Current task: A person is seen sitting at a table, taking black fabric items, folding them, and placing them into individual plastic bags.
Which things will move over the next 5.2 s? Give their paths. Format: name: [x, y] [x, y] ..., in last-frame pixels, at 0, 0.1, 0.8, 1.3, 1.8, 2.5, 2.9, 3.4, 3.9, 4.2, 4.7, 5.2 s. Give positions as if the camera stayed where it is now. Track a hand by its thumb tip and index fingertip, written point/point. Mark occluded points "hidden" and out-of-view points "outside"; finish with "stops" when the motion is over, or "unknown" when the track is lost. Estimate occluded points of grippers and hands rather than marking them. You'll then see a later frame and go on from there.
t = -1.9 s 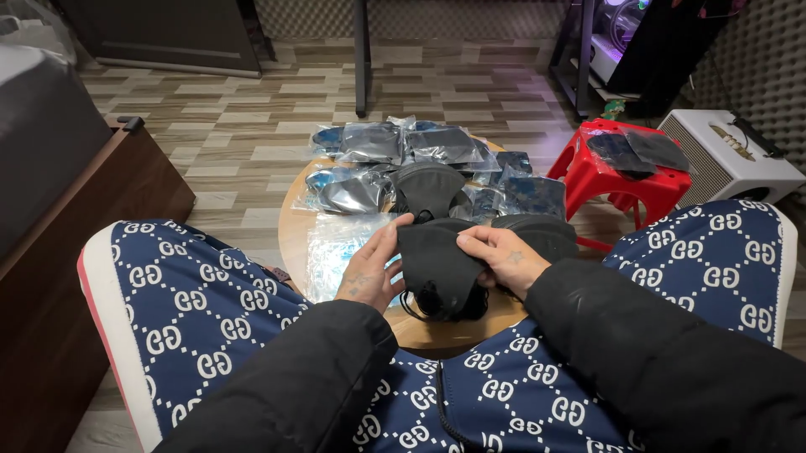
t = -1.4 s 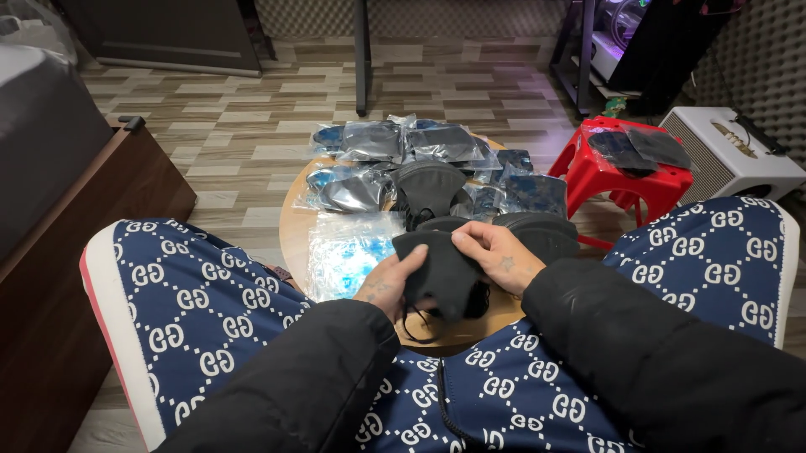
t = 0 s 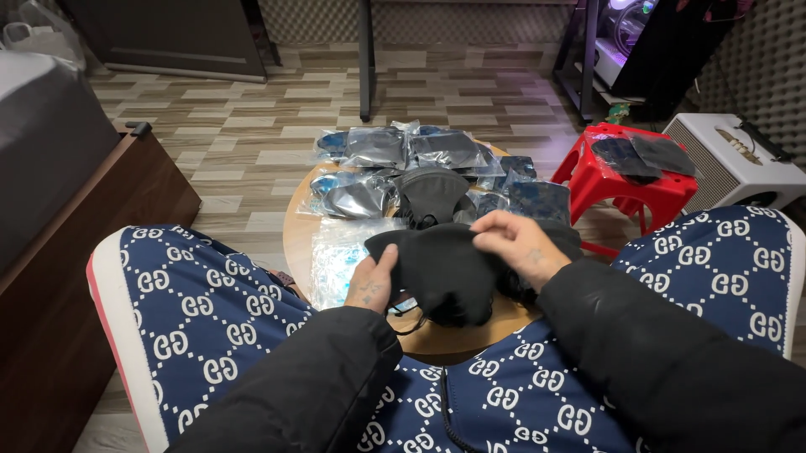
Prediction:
stack of black fabric masks: [401, 255] [400, 258] [429, 275] [441, 267] [426, 269] [412, 266] [410, 265] [404, 262] [393, 255] [416, 270] [429, 273] [437, 268]
black fabric mask: hidden hidden hidden hidden hidden [461, 245] [465, 249] [427, 270] [435, 266] [429, 273] [438, 273] hidden
left hand: [396, 242]/[391, 254] [405, 240]/[397, 257] [414, 231]/[408, 253] [396, 229]/[413, 221] [423, 243]/[414, 258] [406, 245]/[395, 261] [397, 246]/[388, 262] [417, 242]/[407, 261] [398, 239]/[389, 259] [420, 243]/[413, 258] [417, 232]/[407, 254] [390, 222]/[418, 217]
right hand: [477, 239]/[471, 228] [464, 250]/[463, 238] [454, 251]/[458, 240] [459, 241]/[450, 250] [451, 240]/[449, 249] [471, 257]/[482, 229] [483, 233]/[485, 222] [449, 251]/[444, 238] [450, 243]/[445, 237] [448, 247]/[450, 239] [447, 245]/[451, 233] [452, 239]/[445, 255]

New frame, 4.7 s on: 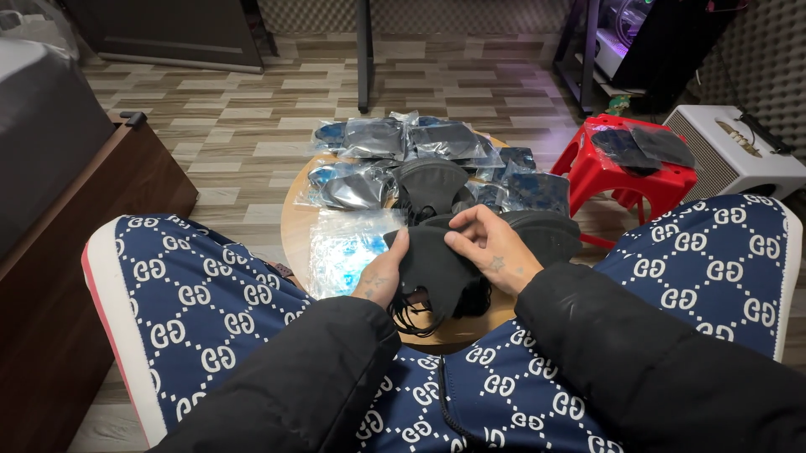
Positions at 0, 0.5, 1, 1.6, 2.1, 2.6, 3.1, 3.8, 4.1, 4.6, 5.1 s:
stack of black fabric masks: [429, 267] [437, 262] [426, 264] [411, 256] [410, 257] [404, 252] [420, 261] [434, 259] [434, 260] [405, 260] [411, 260]
black fabric mask: hidden hidden hidden [459, 237] [460, 239] [465, 256] [431, 263] hidden hidden hidden hidden
left hand: [417, 225]/[407, 248] [390, 215]/[419, 210] [419, 239]/[411, 250] [396, 238]/[391, 251] [396, 238]/[393, 250] [388, 234]/[382, 245] [428, 238]/[418, 246] [379, 211]/[407, 209] [388, 216]/[410, 209] [387, 246]/[381, 259] [395, 244]/[389, 256]
right hand: [447, 238]/[452, 226] [453, 232]/[445, 249] [453, 231]/[450, 236] [470, 258]/[480, 224] [481, 241]/[486, 227] [478, 234]/[471, 226] [452, 245]/[457, 235] [453, 234]/[448, 238] [449, 235]/[443, 247] [458, 239]/[460, 234] [471, 248]/[483, 219]

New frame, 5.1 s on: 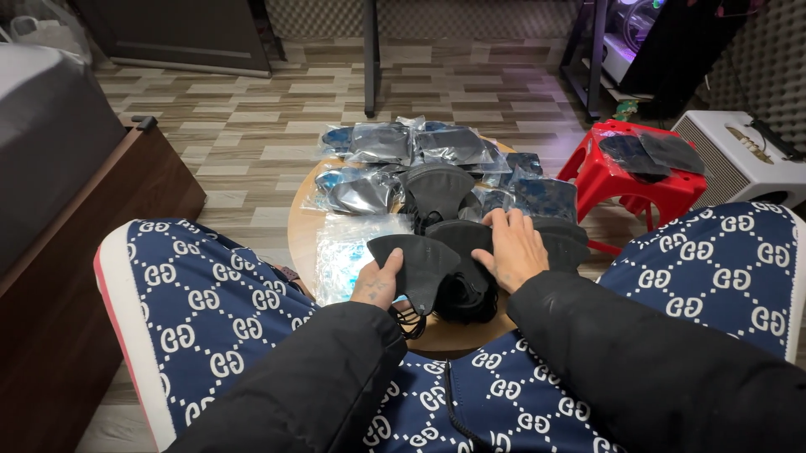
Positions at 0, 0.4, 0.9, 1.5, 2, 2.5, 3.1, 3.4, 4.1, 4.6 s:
stack of black fabric masks: [417, 266] [412, 264] [414, 266] [431, 273] [436, 263] [436, 264] [414, 263] [415, 262] [403, 258] [428, 269]
black fabric mask: [463, 240] [468, 246] [432, 270] [439, 274] hidden hidden hidden hidden hidden hidden
black fabric mask: hidden hidden hidden hidden hidden hidden [462, 240] [463, 241] [438, 265] [436, 269]
left hand: [401, 249]/[394, 261] [400, 245]/[390, 257] [420, 239]/[413, 254] [415, 238]/[421, 263] [387, 219]/[412, 215] [427, 238]/[427, 245] [395, 247]/[387, 257] [397, 247]/[388, 256] [404, 233]/[395, 247] [415, 232]/[419, 249]
right hand: [477, 253]/[489, 225] [491, 224]/[491, 217] [451, 249]/[446, 239] [452, 248]/[455, 241] [455, 236]/[450, 243] [450, 230]/[445, 239] [473, 258]/[481, 225] [479, 244]/[491, 225] [448, 242]/[442, 235] [451, 245]/[457, 237]

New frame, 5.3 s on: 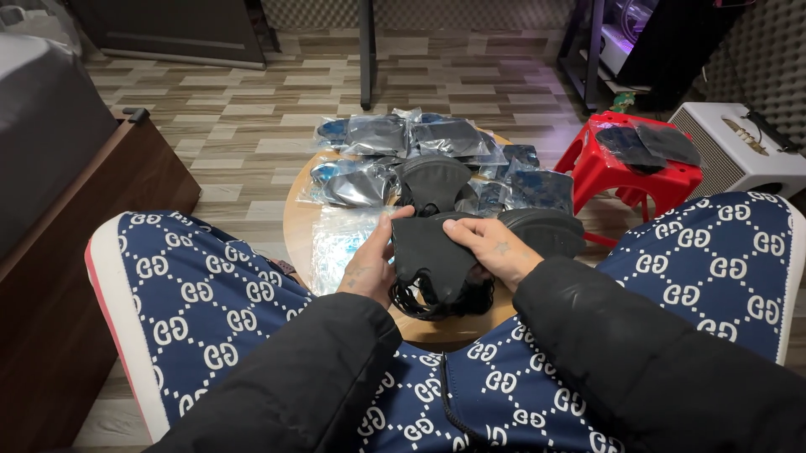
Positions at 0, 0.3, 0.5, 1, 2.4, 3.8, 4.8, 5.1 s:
stack of black fabric masks: [433, 257] [433, 258] [431, 257] [411, 250] [418, 256] [431, 259] [411, 257] [411, 257]
black fabric mask: hidden hidden hidden [459, 233] [428, 258] hidden hidden hidden
left hand: [383, 215]/[407, 206] [383, 215]/[411, 210] [418, 233]/[410, 241] [396, 232]/[380, 239] [421, 230]/[413, 235] [421, 232]/[415, 241] [398, 240]/[383, 248] [395, 240]/[380, 249]
right hand: [446, 227]/[443, 242] [443, 225]/[442, 242] [443, 215]/[445, 232] [469, 247]/[475, 214] [441, 236]/[446, 228] [439, 221]/[440, 234] [476, 234]/[487, 220] [483, 212]/[484, 207]

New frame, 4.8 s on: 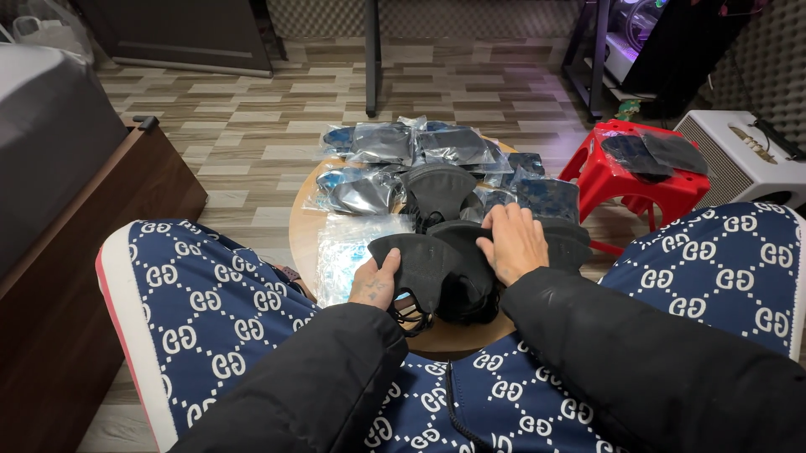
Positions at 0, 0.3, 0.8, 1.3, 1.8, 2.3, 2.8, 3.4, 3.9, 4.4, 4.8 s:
stack of black fabric masks: [416, 264] [416, 264] [407, 261] [420, 265] [433, 271] [436, 270] [440, 263] [410, 260] stops
black fabric mask: [462, 240] [468, 240] [492, 221] [430, 266] [435, 271] hidden hidden hidden hidden hidden hidden
black fabric mask: hidden hidden hidden hidden hidden hidden hidden [462, 243] [462, 243] [482, 233] [432, 261]
left hand: [403, 247]/[387, 255] [399, 248]/[384, 256] [383, 250]/[368, 259] [413, 240]/[401, 248] [433, 241]/[419, 247] [422, 230]/[412, 253] [391, 222]/[409, 216] [395, 250]/[385, 255] [403, 249]/[387, 254] [392, 246]/[377, 252] [407, 241]/[394, 246]
right hand: [480, 241]/[491, 228] [487, 220]/[488, 215] [518, 195]/[513, 194] [447, 243]/[444, 232] [450, 245]/[450, 230] [444, 242]/[445, 242] [451, 232]/[450, 252] [472, 244]/[474, 234] [482, 248]/[492, 222] [505, 209]/[499, 205] [446, 239]/[436, 238]

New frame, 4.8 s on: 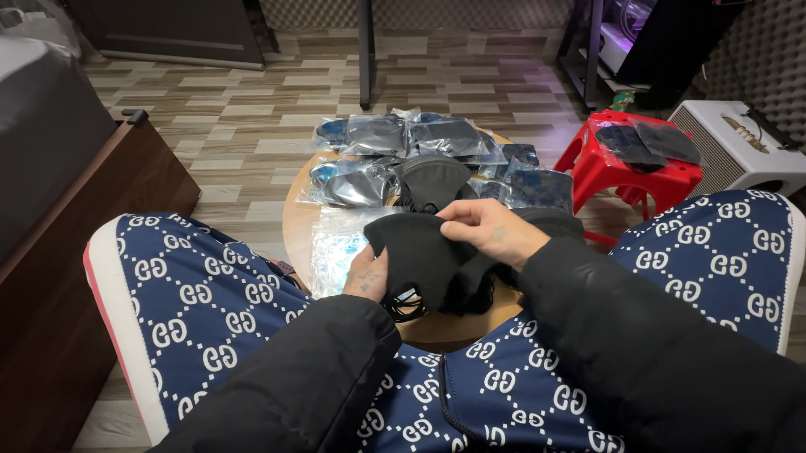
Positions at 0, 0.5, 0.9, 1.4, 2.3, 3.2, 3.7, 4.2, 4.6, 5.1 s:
stack of black fabric masks: [403, 250] [422, 258] [428, 255] [431, 253] [409, 253] [400, 248] [415, 258] [430, 261] [435, 254] [439, 255]
black fabric mask: hidden hidden hidden hidden [458, 232] [474, 245] [424, 258] [435, 261] hidden hidden
left hand: [400, 232]/[387, 238] [423, 228]/[413, 237] [402, 223]/[404, 237] [384, 213]/[407, 206] [396, 238]/[385, 247] [387, 234]/[374, 244] [411, 238]/[406, 241] [425, 226]/[410, 247] [388, 221]/[401, 211] [420, 245]/[409, 235]
right hand: [439, 229]/[429, 228] [442, 237]/[450, 228] [439, 226]/[442, 231] [443, 228]/[438, 245] [469, 248]/[479, 215] [486, 213]/[486, 216] [439, 233]/[444, 226] [444, 231]/[451, 227] [440, 227]/[445, 247] [441, 216]/[452, 224]

